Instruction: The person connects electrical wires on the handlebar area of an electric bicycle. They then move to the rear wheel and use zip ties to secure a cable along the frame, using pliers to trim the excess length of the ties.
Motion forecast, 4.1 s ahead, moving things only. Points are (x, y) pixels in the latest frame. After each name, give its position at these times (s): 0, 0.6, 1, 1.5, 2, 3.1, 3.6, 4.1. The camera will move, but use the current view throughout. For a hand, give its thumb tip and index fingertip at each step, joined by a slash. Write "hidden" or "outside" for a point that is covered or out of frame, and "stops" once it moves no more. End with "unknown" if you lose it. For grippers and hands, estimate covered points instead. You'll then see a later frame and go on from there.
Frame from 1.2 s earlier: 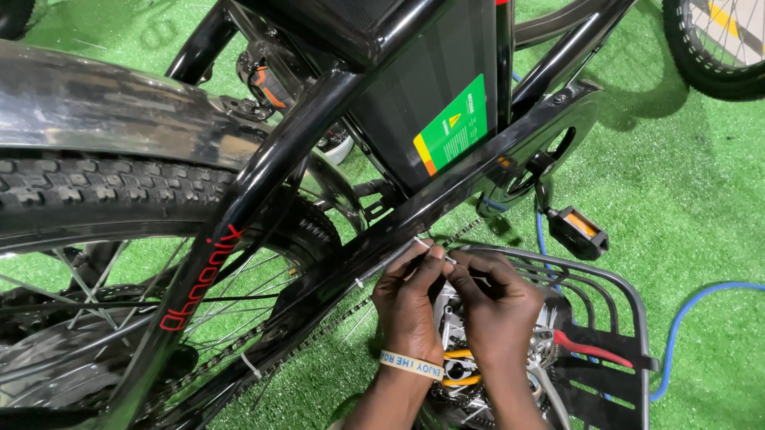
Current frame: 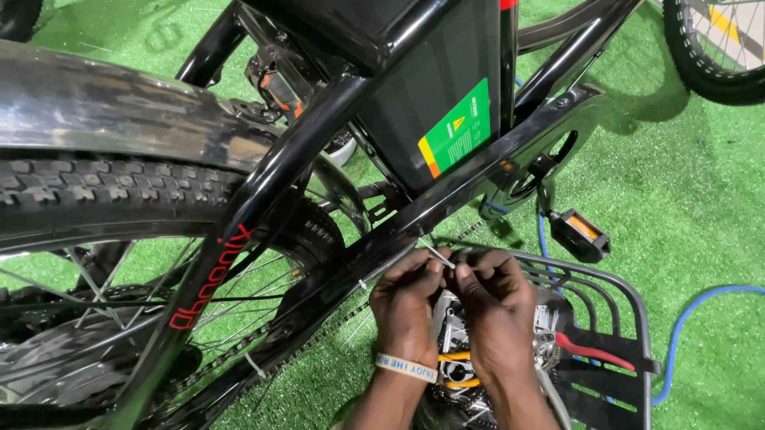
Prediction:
white zip tie: (438, 256) (431, 244) (429, 248) (437, 248) (446, 245) (460, 255) stops
red-handled cutting pliers: (576, 349) (576, 349) (576, 349) (576, 349) (576, 349) (576, 349) (528, 328) (430, 325)
left hand: (441, 269)/(427, 255) (428, 252)/(421, 257) (417, 255)/(411, 260) (422, 249)/(409, 251) (424, 246)/(412, 242) (510, 358)/(497, 344) (469, 325)/(475, 321) (420, 316)/(421, 288)
right hand: (456, 272)/(475, 270) (437, 261)/(435, 282) (439, 256)/(436, 278) (451, 255)/(455, 281) (466, 261)/(462, 279) (537, 371)/(556, 364) (469, 378)/(525, 303) (408, 353)/(446, 280)

